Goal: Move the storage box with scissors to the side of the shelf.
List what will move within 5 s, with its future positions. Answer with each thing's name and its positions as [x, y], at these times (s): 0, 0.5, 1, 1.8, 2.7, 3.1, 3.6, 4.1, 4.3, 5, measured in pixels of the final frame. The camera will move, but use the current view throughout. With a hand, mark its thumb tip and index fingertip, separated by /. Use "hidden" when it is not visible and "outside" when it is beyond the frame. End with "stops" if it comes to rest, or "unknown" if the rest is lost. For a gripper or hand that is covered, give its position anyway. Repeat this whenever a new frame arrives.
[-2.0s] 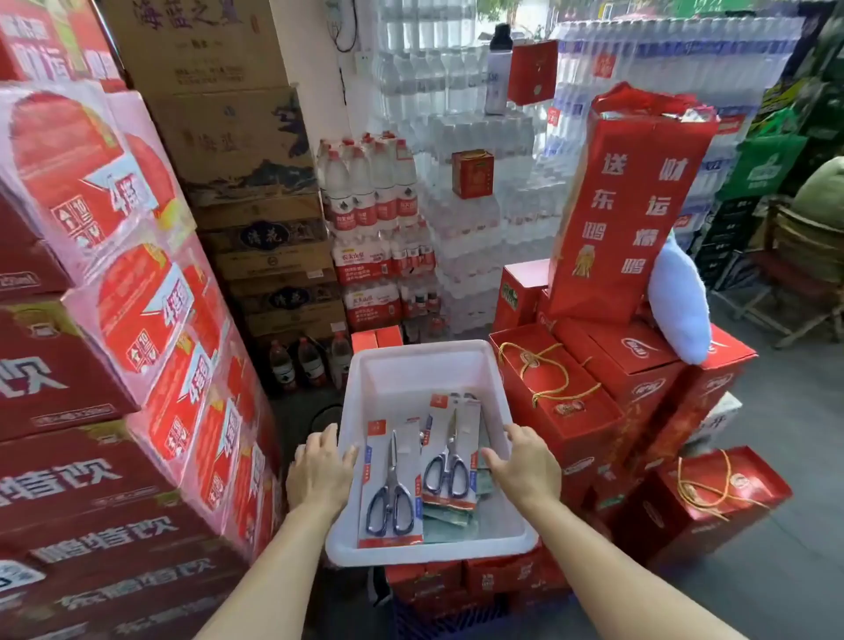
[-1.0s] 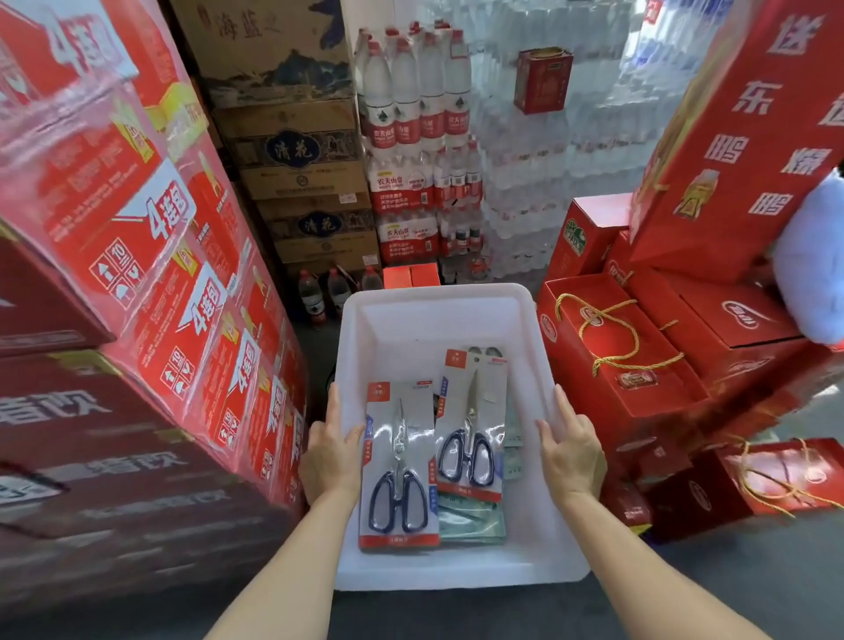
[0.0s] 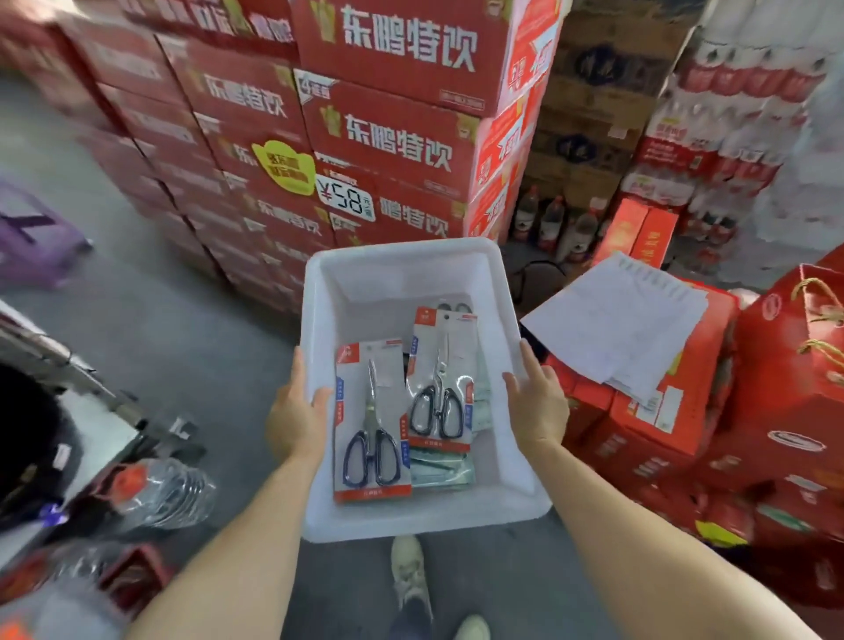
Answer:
white plastic storage box: [417, 388] [279, 326] [177, 261] [43, 181] outside outside outside outside outside outside
scissors in red-and-white pack: [371, 420] [247, 370] [158, 304] [36, 221] outside outside outside outside outside outside
scissors in red-and-white pack: [440, 379] [303, 314] [202, 248] [66, 173] outside outside outside outside outside outside
left hand: [323, 384]/[295, 346] [185, 353]/[144, 325] [92, 297]/[43, 276] outside outside outside outside outside outside outside
right hand: [510, 369]/[527, 337] [366, 291]/[372, 259] [260, 222]/[261, 196] [112, 149]/[109, 128] outside outside outside outside outside outside

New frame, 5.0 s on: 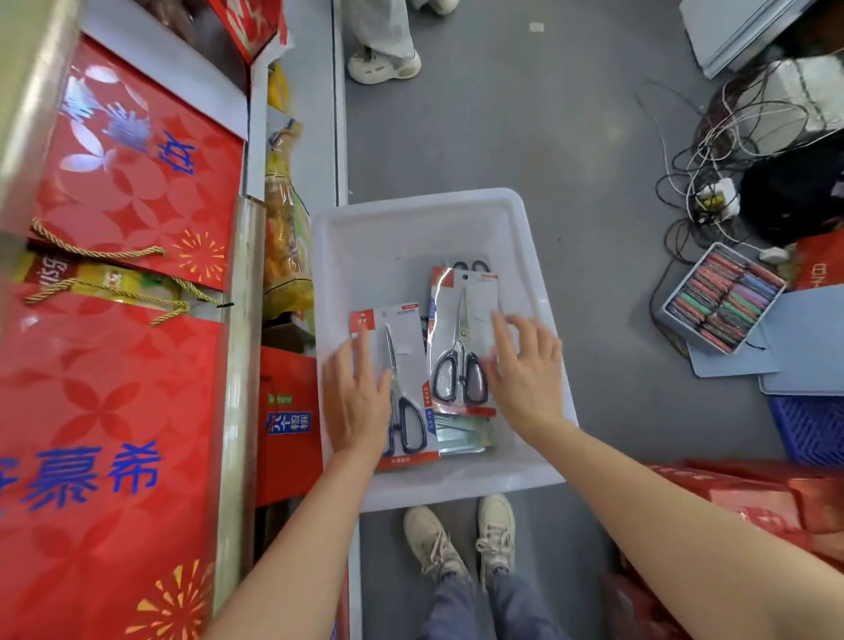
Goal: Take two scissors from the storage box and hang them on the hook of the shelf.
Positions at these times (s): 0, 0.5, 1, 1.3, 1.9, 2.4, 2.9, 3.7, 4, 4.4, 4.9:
scissors in red-and-white pack: [394, 385] [399, 376] [411, 377] [387, 355] [283, 297] hidden hidden hidden hidden hidden hidden
scissors in red-and-white pack: [463, 342] [462, 340] [478, 342] [486, 319] [468, 211] hidden hidden hidden hidden hidden hidden
left hand: [387, 371]/[359, 330] [424, 383]/[379, 354] [387, 378]/[387, 365] [362, 358]/[340, 325] [270, 289]/[160, 234] unknown
right hand: [492, 352]/[504, 313] [462, 355]/[497, 340] [483, 347]/[500, 302] [496, 332]/[526, 273] [495, 230]/[548, 106] unknown

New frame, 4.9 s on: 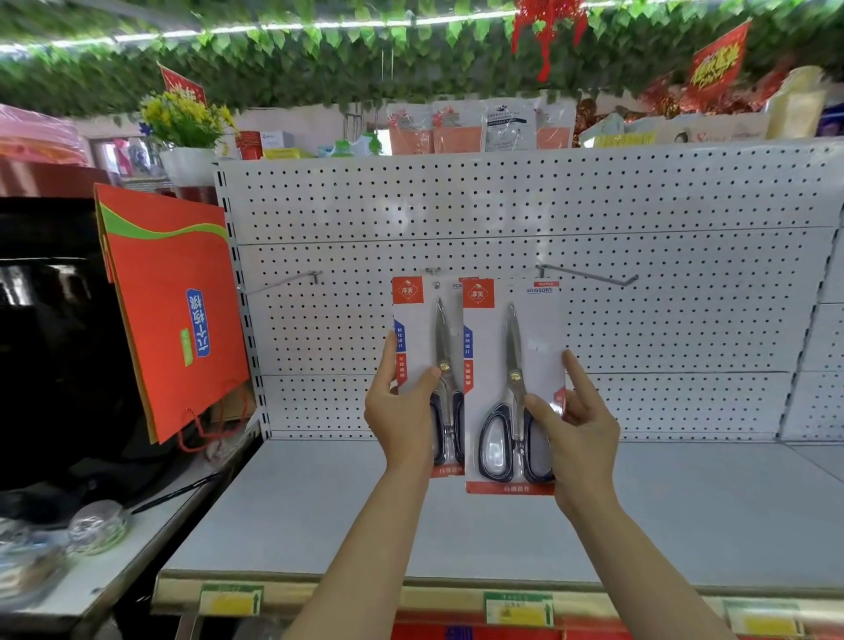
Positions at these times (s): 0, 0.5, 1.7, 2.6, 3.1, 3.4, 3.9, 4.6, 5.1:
scissors in red-and-white pack: [437, 375] [426, 359] hidden hidden hidden hidden hidden hidden hidden
scissors in red-and-white pack: [514, 385] [493, 384] [438, 364] [436, 347] stops
left hand: [437, 369]/[394, 334] [430, 361]/[393, 332] [439, 314]/[417, 271] [464, 352]/[416, 287] [626, 437]/[610, 367] [765, 548]/[755, 470] outside outside outside
right hand: [523, 396]/[562, 351] [504, 393]/[541, 347] [445, 373]/[474, 338] [498, 378]/[526, 345] [673, 450]/[705, 408] outside outside outside outside

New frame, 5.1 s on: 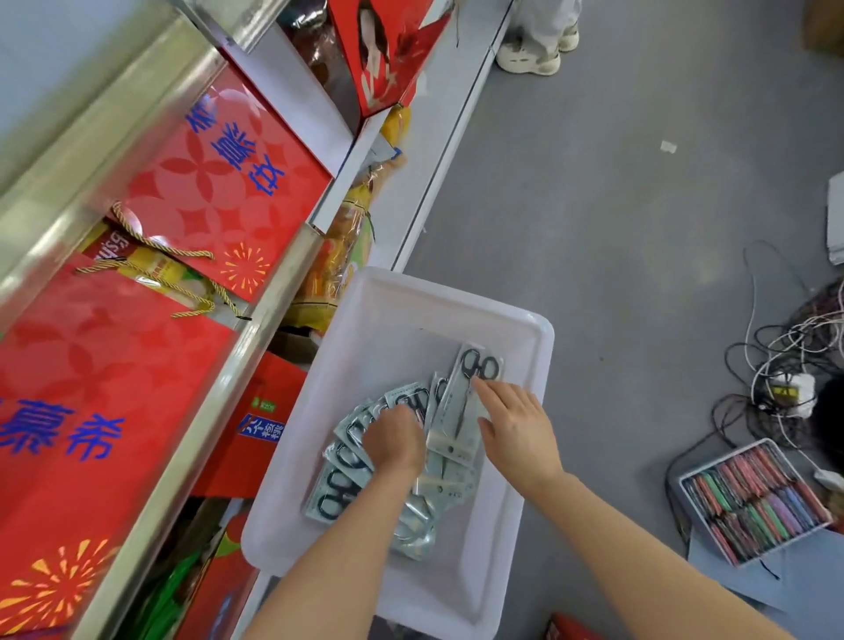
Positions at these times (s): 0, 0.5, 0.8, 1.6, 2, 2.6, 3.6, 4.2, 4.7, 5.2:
scissors in pale green pack: [435, 425] [440, 422] [415, 411] [403, 411] [358, 419] [43, 517] hidden hidden hidden hidden
scissors in pale green pack: [464, 404] [468, 398] [443, 405] [469, 383] [430, 387] [275, 354] hidden hidden hidden hidden
left hand: [393, 422]/[404, 435] [451, 428]/[423, 403] [425, 409]/[422, 399] [394, 443]/[376, 420] [326, 378]/[328, 370] outside/[4, 374] unknown
right hand: [491, 426]/[478, 384] [499, 427]/[478, 384] [476, 426]/[460, 370] [475, 380]/[476, 361] [433, 384]/[435, 361] [234, 373]/[236, 285] unknown

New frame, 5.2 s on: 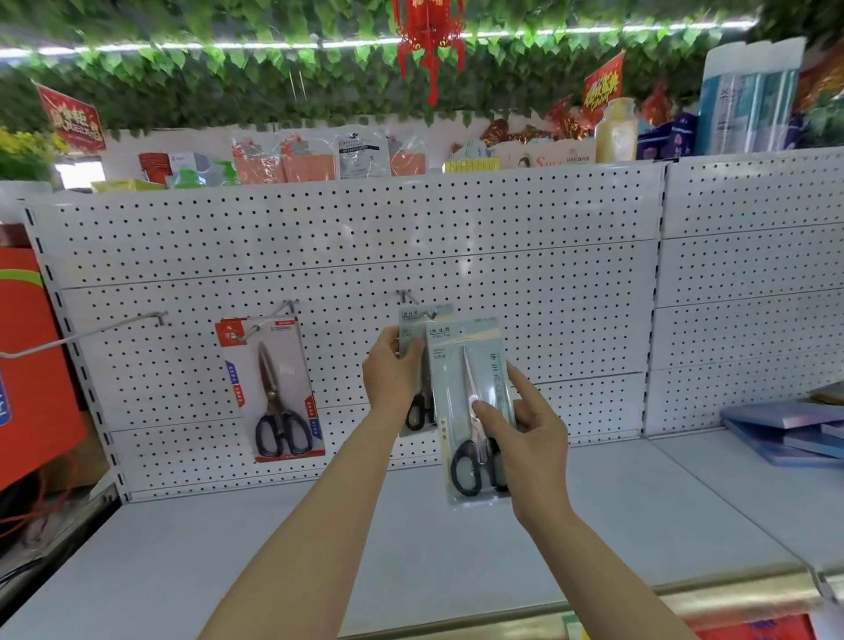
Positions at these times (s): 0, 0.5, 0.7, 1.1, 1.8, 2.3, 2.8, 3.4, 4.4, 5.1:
scissors in pale green pack: [472, 410] [446, 384] [442, 386] [434, 373] [435, 363] stops
left hand: [417, 333]/[415, 333] [441, 334]/[425, 293] [436, 335]/[418, 298] [431, 335]/[416, 299] [473, 362]/[446, 293] [645, 633]/[624, 536] outside outside outside outside
right hand: [479, 403]/[502, 358] [450, 378]/[475, 343] [447, 378]/[468, 344] [443, 378]/[442, 357] [523, 394]/[550, 348] [712, 629]/[725, 558] outside outside outside outside

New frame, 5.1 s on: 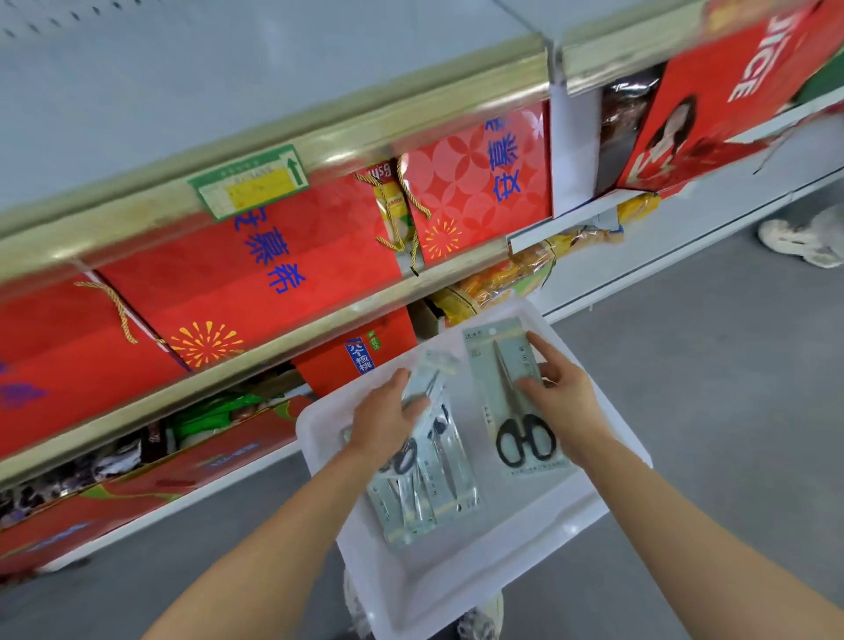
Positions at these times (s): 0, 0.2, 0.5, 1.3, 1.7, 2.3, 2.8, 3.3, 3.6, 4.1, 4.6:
scissors in pale green pack: [415, 416] [365, 370] [160, 273] hidden hidden hidden hidden hidden hidden hidden hidden
scissors in pale green pack: [512, 395] [470, 356] [365, 264] hidden hidden hidden hidden hidden hidden hidden hidden
left hand: [428, 390]/[419, 380] [365, 350]/[360, 332] [192, 220]/[118, 165] unknown
right hand: [518, 373]/[524, 328] [480, 337]/[486, 279] [361, 229]/[373, 131] unknown

